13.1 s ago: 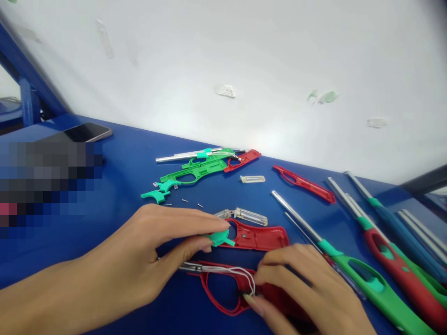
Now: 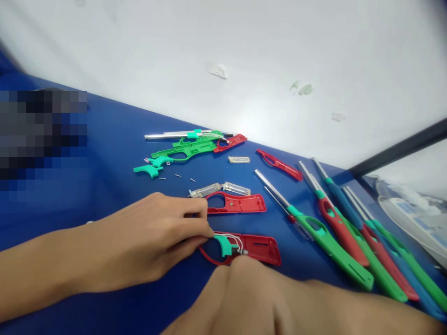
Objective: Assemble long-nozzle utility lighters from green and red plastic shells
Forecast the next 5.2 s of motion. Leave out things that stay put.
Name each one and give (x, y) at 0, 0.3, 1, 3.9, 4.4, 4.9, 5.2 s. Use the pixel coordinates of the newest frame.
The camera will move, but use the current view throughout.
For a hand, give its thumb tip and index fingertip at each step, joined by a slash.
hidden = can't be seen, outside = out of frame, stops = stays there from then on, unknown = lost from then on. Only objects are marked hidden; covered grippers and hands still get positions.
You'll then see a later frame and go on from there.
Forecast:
left hand: (203, 233)/(211, 251) (203, 234)/(202, 259) (203, 185)/(205, 198) (164, 132)/(173, 153) (142, 100)/(158, 130) (161, 158)/(150, 161) (161, 158)/(153, 159)
right hand: (251, 304)/(261, 304) (220, 285)/(231, 268) (254, 175)/(235, 165) unknown

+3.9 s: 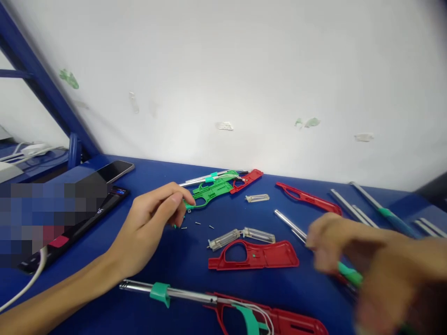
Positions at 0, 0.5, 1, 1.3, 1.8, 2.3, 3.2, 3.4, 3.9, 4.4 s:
small teal plastic lever: (183, 210) (183, 210) (180, 208) (181, 207) (193, 204) (203, 220) (213, 215) stops
left hand: (184, 192)/(192, 207) (168, 171)/(181, 184) (184, 206)/(175, 208) (184, 206)/(178, 206) (193, 206)/(190, 203) (203, 224)/(207, 210) (192, 213)/(193, 214) (187, 217)/(187, 219) (189, 215)/(188, 221) (210, 232)/(213, 229)

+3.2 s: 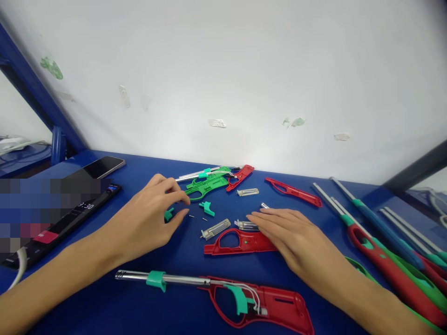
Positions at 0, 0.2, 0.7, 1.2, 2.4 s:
clear plastic fuel tank: (247, 225) (248, 226) (250, 225) (244, 231) (241, 248)
left hand: (186, 206)/(187, 208) (181, 211)/(181, 213) (183, 209)/(182, 216) (204, 223)/(206, 220) (214, 243)/(222, 250)
right hand: (270, 229)/(247, 220) (268, 229)/(248, 223) (269, 227)/(252, 219) (273, 235)/(250, 227) (262, 259)/(246, 245)

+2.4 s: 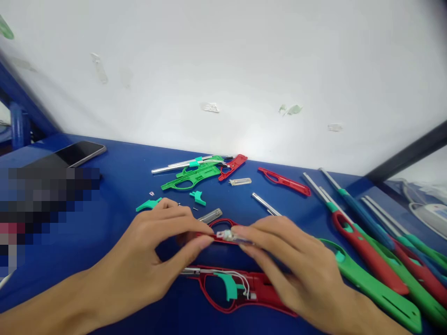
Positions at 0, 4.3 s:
clear plastic fuel tank: (234, 237) (291, 292)
left hand: (206, 232)/(214, 239) (228, 270)/(244, 261)
right hand: (254, 246)/(239, 233) (298, 298)/(278, 273)

